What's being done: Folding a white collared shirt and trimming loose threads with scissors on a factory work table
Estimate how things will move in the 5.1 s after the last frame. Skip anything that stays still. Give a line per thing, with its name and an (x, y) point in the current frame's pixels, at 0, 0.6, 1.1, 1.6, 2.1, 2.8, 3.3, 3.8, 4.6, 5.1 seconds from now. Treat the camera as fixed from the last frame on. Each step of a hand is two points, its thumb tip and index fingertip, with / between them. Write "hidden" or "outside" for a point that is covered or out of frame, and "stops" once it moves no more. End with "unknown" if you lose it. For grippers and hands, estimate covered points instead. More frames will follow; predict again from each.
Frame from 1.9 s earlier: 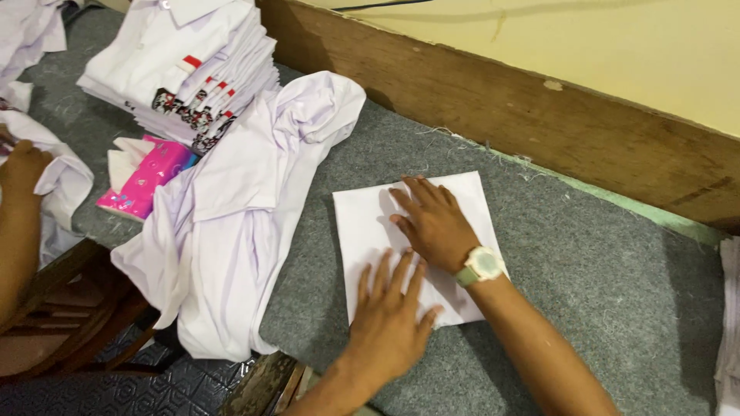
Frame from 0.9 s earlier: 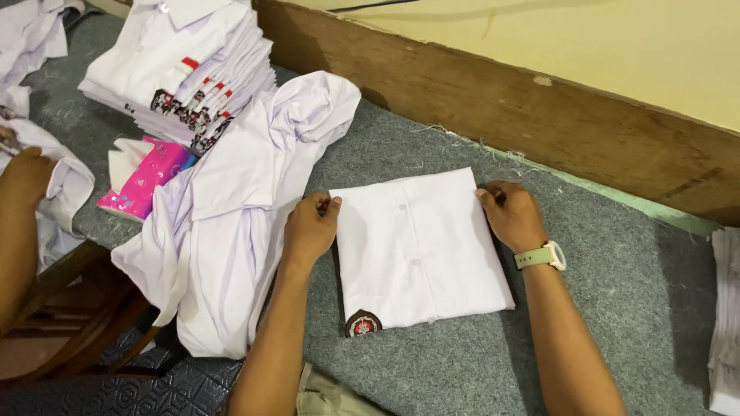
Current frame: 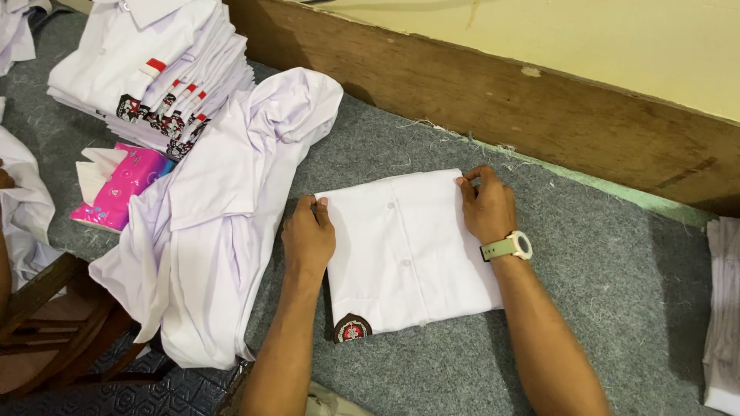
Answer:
folded white collared shirt: (407, 254) (405, 252) (405, 252) (405, 252) (405, 252) (405, 252) (405, 252) (405, 256) (353, 253) (430, 182)
left hand: (320, 200)/(320, 206) (374, 218)/(379, 190) (388, 221)/(389, 196) (392, 223)/(389, 194) (393, 222)/(388, 192) (405, 296)/(382, 251) (393, 297)/(378, 253) (314, 334)/(284, 287) (356, 346)/(316, 277) (313, 147)/(330, 129)
right hand: (464, 181)/(467, 183) (386, 251)/(392, 218) (380, 254)/(391, 221) (403, 205)/(410, 176) (403, 204)/(412, 176) (396, 272)/(404, 229) (397, 276)/(405, 233) (350, 343)/(343, 317) (356, 170)/(325, 146) (587, 74)/(569, 75)

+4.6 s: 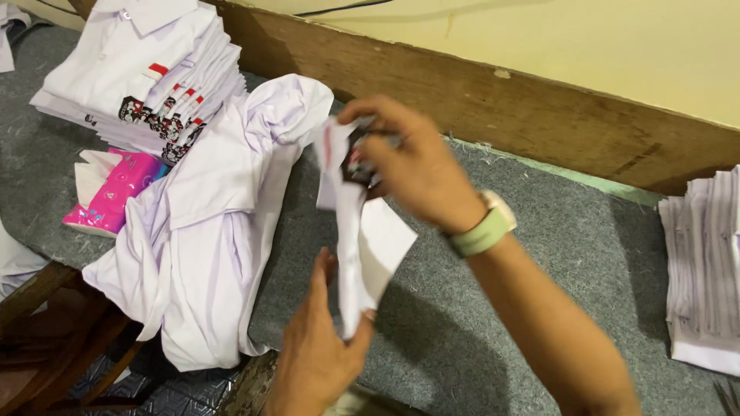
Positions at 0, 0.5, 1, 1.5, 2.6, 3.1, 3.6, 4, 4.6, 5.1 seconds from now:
folded white collared shirt: (364, 225) (431, 157) (478, 204) (464, 254) (462, 259) (463, 258) (463, 258) (463, 247) (460, 254) (458, 255)
left hand: (368, 313)/(327, 254) (328, 128)/(343, 112) (394, 215)/(412, 208) (371, 272)/(393, 235) (397, 201)/(397, 202) (394, 216)/(394, 209) (399, 198)/(399, 204) (402, 189)/(399, 197) (420, 181)/(414, 168) (412, 173)/(408, 171)
right hand: (370, 145)/(341, 124) (555, 59)/(541, 61) (587, 255)/(569, 259) (558, 295)/(557, 283) (536, 223)/(539, 223) (549, 220)/(551, 220) (547, 220)/(548, 221) (545, 209)/(549, 208) (532, 209)/(534, 216) (542, 205)/(533, 222)

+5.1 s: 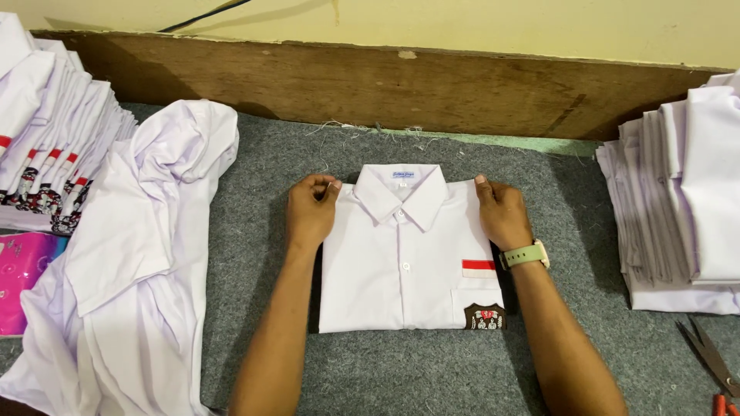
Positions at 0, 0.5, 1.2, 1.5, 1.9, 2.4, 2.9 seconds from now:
left hand: (338, 184)/(334, 181) (341, 189)/(326, 171) (402, 276)/(378, 235) (405, 236)/(392, 188) (417, 231)/(393, 198) (339, 223)/(326, 227) (342, 222)/(315, 208)
right hand: (481, 183)/(477, 200) (476, 186)/(487, 192) (424, 281)/(441, 243) (415, 240)/(423, 200) (415, 236)/(420, 200) (477, 229)/(480, 237) (477, 224)/(475, 230)

